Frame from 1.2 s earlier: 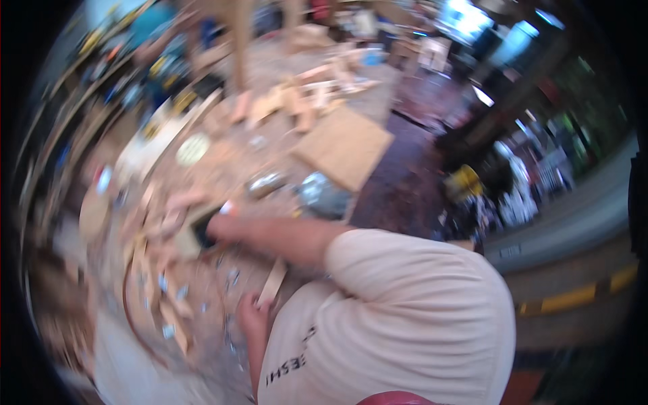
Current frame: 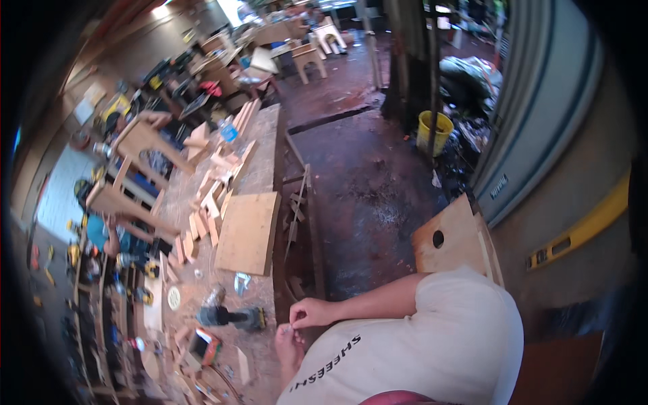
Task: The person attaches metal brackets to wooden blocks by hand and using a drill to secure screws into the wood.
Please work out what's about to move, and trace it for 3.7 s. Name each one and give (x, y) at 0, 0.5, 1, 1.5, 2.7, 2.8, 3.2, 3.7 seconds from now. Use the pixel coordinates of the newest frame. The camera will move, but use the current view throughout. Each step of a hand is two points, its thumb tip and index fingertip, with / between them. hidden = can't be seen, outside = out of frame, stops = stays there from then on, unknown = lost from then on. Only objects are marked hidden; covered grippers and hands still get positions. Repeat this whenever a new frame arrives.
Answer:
left hand: (290, 323)/(292, 325) (281, 332)/(285, 332) (225, 367)/(225, 365) (197, 343)/(196, 342) (208, 355)/(206, 357) stops
right hand: (294, 324)/(295, 322) (307, 317)/(301, 314) (243, 304)/(233, 294) (247, 309)/(236, 302) (246, 316)/(239, 319) (245, 317)/(237, 319) stops

